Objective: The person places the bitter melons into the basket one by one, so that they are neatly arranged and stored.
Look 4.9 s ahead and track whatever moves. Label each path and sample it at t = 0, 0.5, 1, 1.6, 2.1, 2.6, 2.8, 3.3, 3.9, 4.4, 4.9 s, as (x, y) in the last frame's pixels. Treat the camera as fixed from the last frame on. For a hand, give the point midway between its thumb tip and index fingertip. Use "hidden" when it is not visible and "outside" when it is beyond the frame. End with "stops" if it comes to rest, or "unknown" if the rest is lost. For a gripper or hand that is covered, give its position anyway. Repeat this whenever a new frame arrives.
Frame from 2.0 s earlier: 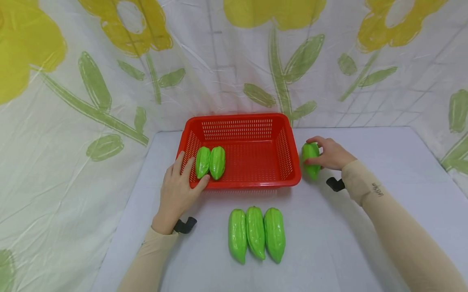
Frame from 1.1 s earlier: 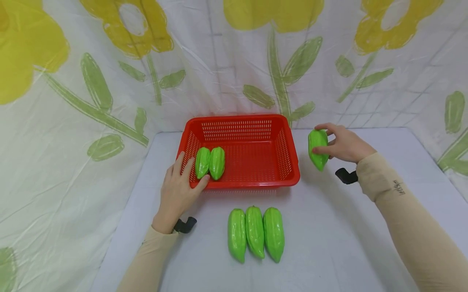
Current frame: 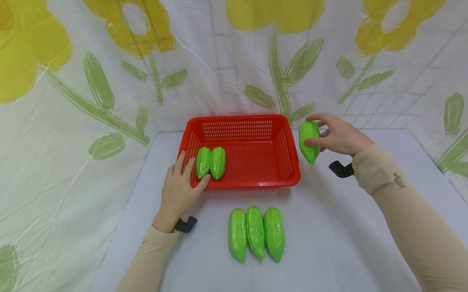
green bitter melon: (309, 141) (297, 141) (285, 142) (273, 141) (265, 143) (252, 147) (247, 148) (239, 154) (235, 159) (232, 162) (232, 163)
right hand: (302, 131) (289, 131) (278, 133) (265, 133) (256, 136) (243, 139) (238, 141) (229, 148) (226, 153) stops

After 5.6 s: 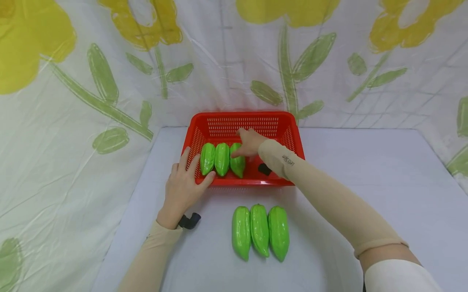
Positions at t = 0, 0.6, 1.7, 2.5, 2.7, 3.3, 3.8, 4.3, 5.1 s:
right hand: (231, 144) (238, 138) (256, 138) (268, 144) (271, 148) (278, 171) (278, 200) (273, 217) (269, 223)

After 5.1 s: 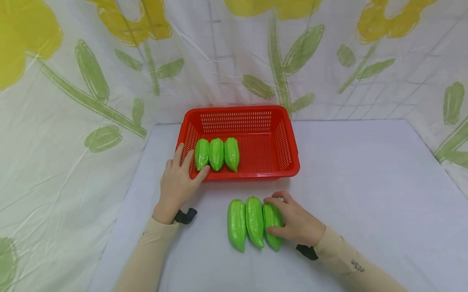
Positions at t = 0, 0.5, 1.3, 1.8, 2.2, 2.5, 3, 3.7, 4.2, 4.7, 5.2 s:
green bitter melon: (273, 224) (275, 224) (278, 221) (278, 209) (274, 192) (274, 179) (272, 159) (269, 143) (261, 140) (252, 145) (247, 150)
right hand: (264, 216) (265, 216) (267, 213) (267, 200) (265, 183) (265, 170) (262, 150) (260, 134) (252, 132) (241, 138) (237, 145)

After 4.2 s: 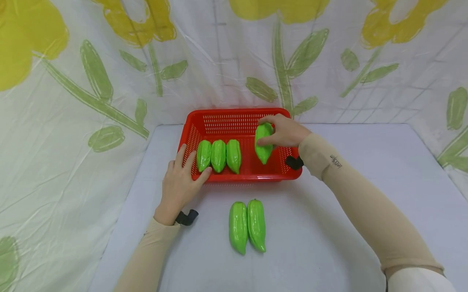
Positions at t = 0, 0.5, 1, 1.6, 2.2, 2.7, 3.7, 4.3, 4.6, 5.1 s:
green bitter melon: (264, 143) (254, 147) (250, 152) stops
right hand: (254, 134) (244, 140) (239, 147) (238, 149) (239, 145) (241, 140) (244, 144) (249, 151) (251, 158) (255, 171)

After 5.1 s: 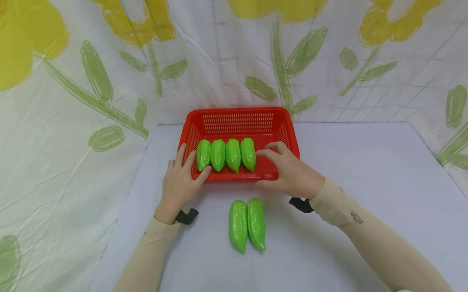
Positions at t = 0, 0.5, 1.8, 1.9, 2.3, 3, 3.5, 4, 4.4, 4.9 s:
green bitter melon: (256, 223) (256, 223) (256, 223) (256, 223) (256, 224) (256, 226) (259, 223) (260, 222) (263, 216) (266, 195)
right hand: (254, 170) (254, 185) (249, 215) (248, 216) (247, 218) (246, 219) (248, 215) (249, 215) (252, 208) (256, 187)

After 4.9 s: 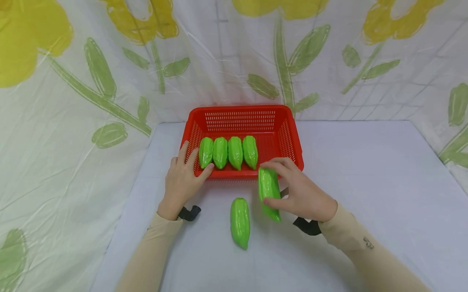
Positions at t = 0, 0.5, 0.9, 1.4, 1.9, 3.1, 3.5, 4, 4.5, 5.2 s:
green bitter melon: (269, 192) (269, 165) (270, 150) (268, 139) (265, 138) (264, 151) stops
right hand: (259, 184) (260, 158) (261, 142) (258, 132) (255, 132) (253, 147) (254, 145) (254, 134) stops

